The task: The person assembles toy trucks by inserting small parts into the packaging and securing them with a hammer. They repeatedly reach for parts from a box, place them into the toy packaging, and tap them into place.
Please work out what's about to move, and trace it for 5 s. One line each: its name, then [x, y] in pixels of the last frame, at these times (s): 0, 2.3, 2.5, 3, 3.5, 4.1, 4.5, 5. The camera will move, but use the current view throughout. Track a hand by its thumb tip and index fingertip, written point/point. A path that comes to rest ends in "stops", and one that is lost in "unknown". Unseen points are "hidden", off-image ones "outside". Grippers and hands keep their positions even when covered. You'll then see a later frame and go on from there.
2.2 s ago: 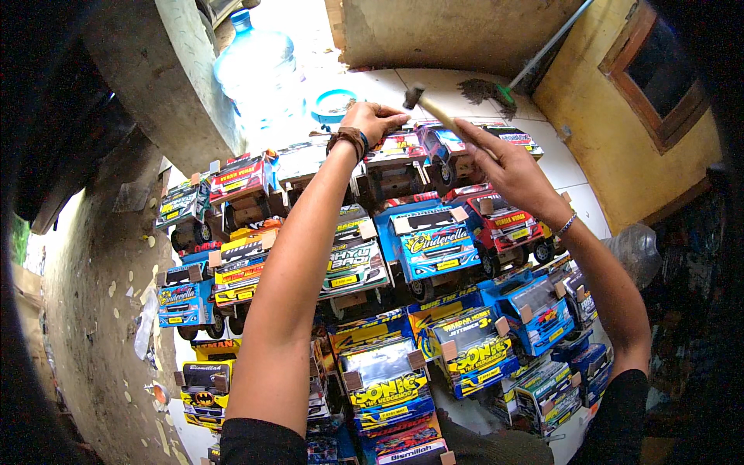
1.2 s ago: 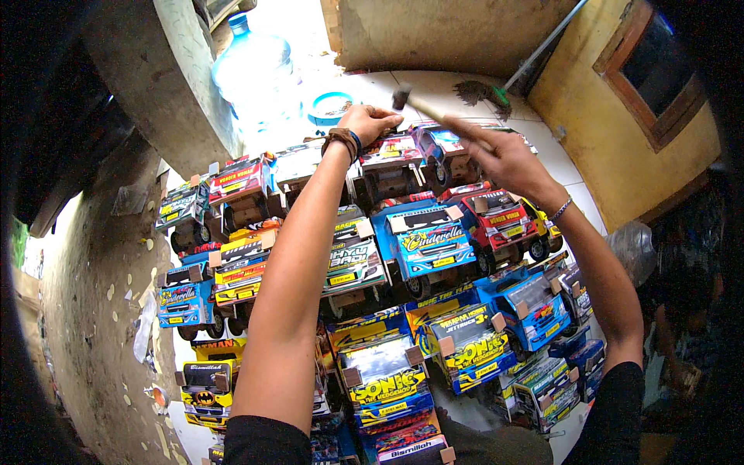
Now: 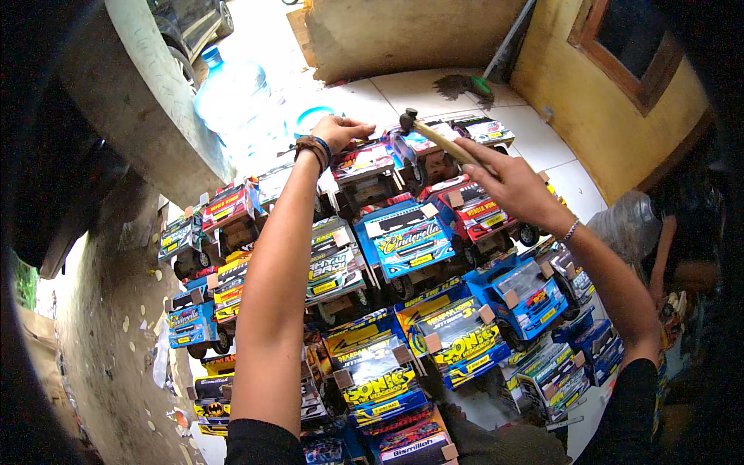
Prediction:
wooden-handled hammer: [450, 148] outside outside hidden hidden hidden hidden hidden
left hand: [372, 129]/[364, 134] [272, 429]/[305, 394] [289, 437]/[312, 394] [303, 435]/[329, 398] [303, 416]/[326, 378] [322, 433]/[355, 399] outside outside
right hand: [472, 171]/[463, 144] outside outside outside outside outside outside outside

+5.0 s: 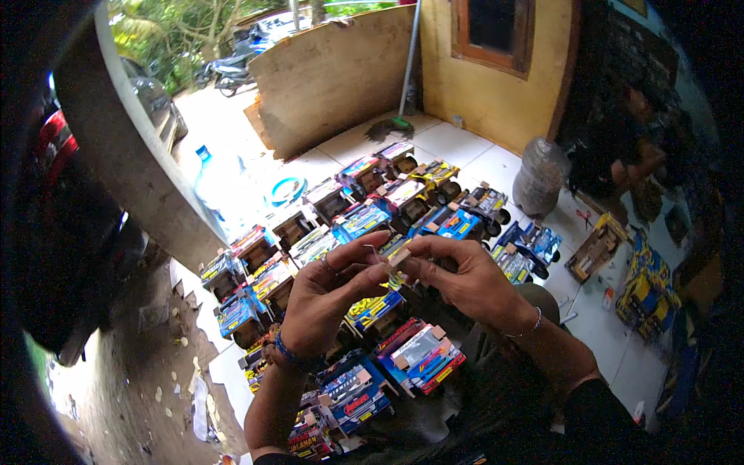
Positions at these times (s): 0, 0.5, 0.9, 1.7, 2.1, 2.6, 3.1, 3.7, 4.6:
small square mirror piece with nail: [399, 258] [400, 269] [366, 272] [391, 296] [387, 288] hidden hidden hidden hidden
left hand: [380, 269]/[382, 240] [382, 270]/[371, 230] [356, 266]/[360, 259] [373, 275]/[379, 283] [369, 284]/[367, 289] [327, 293]/[337, 279] [329, 289]/[331, 299] [360, 285]/[357, 271] [361, 282]/[357, 276]
right hand: [409, 265]/[397, 264] [406, 278]/[401, 274] [419, 270]/[407, 247] [416, 280]/[415, 275] [414, 269]/[405, 275] [395, 291]/[400, 275] [411, 303]/[420, 287] [406, 284]/[420, 268] [417, 273]/[417, 258]

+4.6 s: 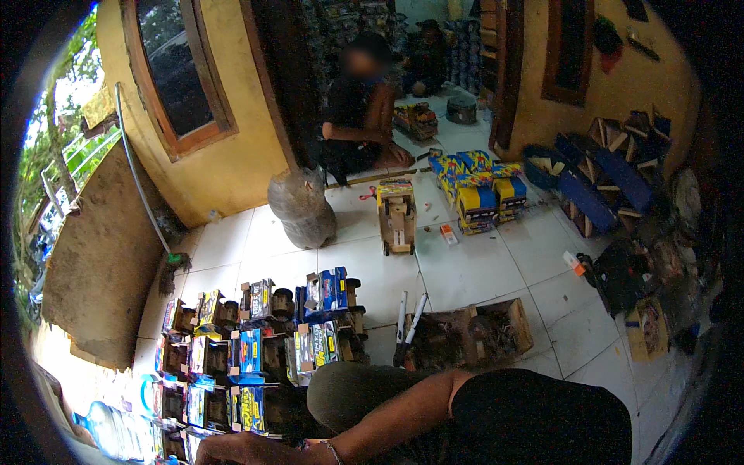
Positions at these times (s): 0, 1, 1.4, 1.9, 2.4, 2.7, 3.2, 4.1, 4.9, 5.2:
wooden-handled hammer: hidden outside outside outside outside outside outside outside [257, 453] [235, 452]
small square mirror piece with nail: hidden hidden outside outside outside outside outside outside outside [230, 459]
left hand: outside outside outside outside outside outside outside outside outside outside/[225, 464]
right hand: outside outside outside outside outside [224, 445]/[223, 453] [229, 449]/[242, 457] [230, 454]/[240, 464] [214, 401]/[228, 393] [218, 441]/[236, 439]

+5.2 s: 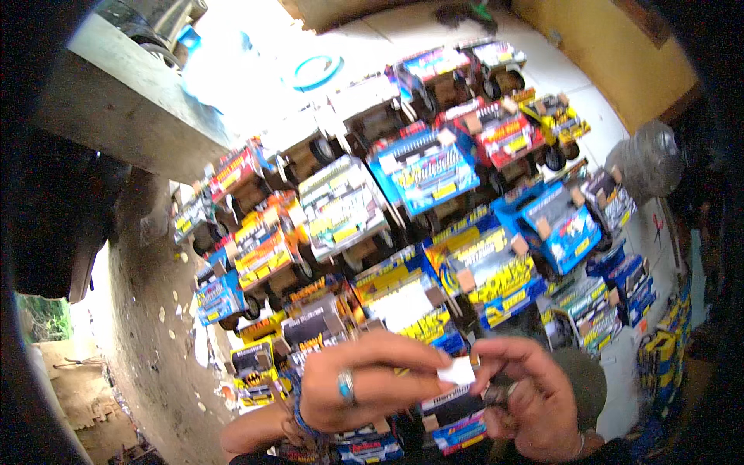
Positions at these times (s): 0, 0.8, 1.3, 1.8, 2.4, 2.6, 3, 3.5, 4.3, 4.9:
wooden-handled hammer: [500, 399] [510, 459] outside outside [565, 450] [563, 452] [582, 459] outside outside hidden
small square mirror piece with nail: [457, 372] [483, 408] [552, 450] hidden hidden hidden hidden hidden hidden hidden
small square mirror piece with nail: hidden hidden hidden hidden hidden hidden [571, 427] [628, 434] outside [489, 399]
left hand: [422, 394]/[443, 377] [461, 419]/[463, 363] outside/[464, 450] outside/[402, 450] [367, 464]/[399, 428] [376, 464]/[403, 425] outside/[414, 434] outside outside [481, 424]/[487, 370]
right hand: [519, 381]/[493, 347] [522, 381]/[515, 368] [591, 450]/[583, 442] [598, 429]/[602, 429] [556, 424]/[559, 421] [555, 422]/[557, 420] [571, 430]/[571, 428] [632, 439]/[627, 429] outside/[525, 459] unknown

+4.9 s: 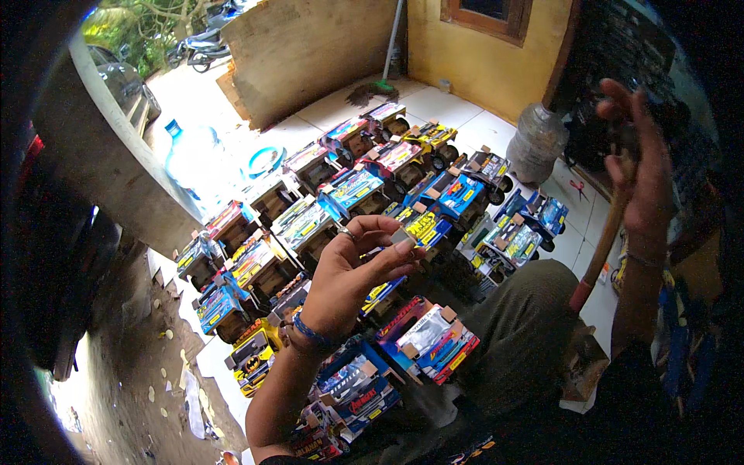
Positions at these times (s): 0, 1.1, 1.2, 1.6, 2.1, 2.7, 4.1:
wooden-handled hammer: [609, 227] [514, 162] [483, 158] [467, 169] [448, 183] [423, 202] [431, 119]
small square mirror piece with nail: [403, 237] [361, 209] [380, 213] [385, 222] [393, 234] [404, 254] [346, 117]
left hand: [402, 244]/[397, 228] [363, 214]/[362, 206] [387, 217]/[383, 210] [428, 194]/[421, 192] unknown
right hand: [638, 102]/[610, 83] [507, 200]/[499, 196] [479, 208]/[475, 200] [375, 212]/[372, 212] [384, 224]/[383, 223] [434, 236]/[437, 243] [440, 131]/[436, 140]

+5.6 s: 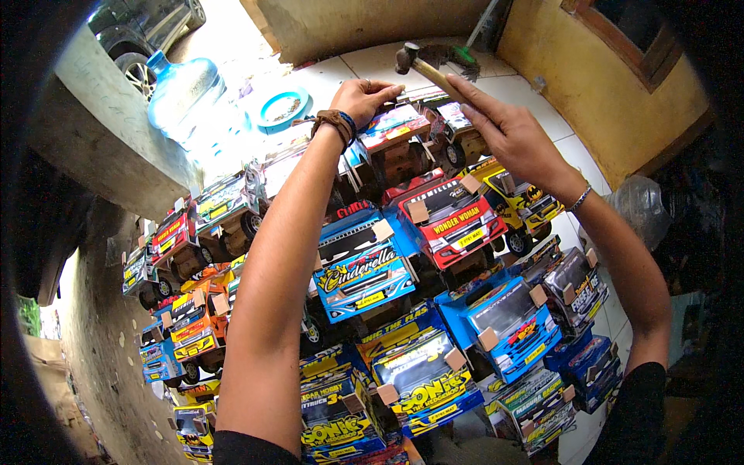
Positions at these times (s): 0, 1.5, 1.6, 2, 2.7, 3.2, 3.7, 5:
wooden-handled hammer: [451, 90] hidden hidden [548, 450] [537, 450] hidden hidden outside
small square mirror piece: hidden hidden hidden hidden hidden [510, 440] [520, 454] [534, 443]
left hand: [399, 90]/[392, 95] outside/[341, 431] outside outside outside outside outside outside
right hand: [468, 116]/[450, 85] [621, 442]/[616, 438] [562, 456]/[565, 451] [507, 442]/[505, 436] [502, 436]/[504, 434] [512, 443]/[514, 437] [523, 458]/[518, 448] [531, 451]/[534, 433]

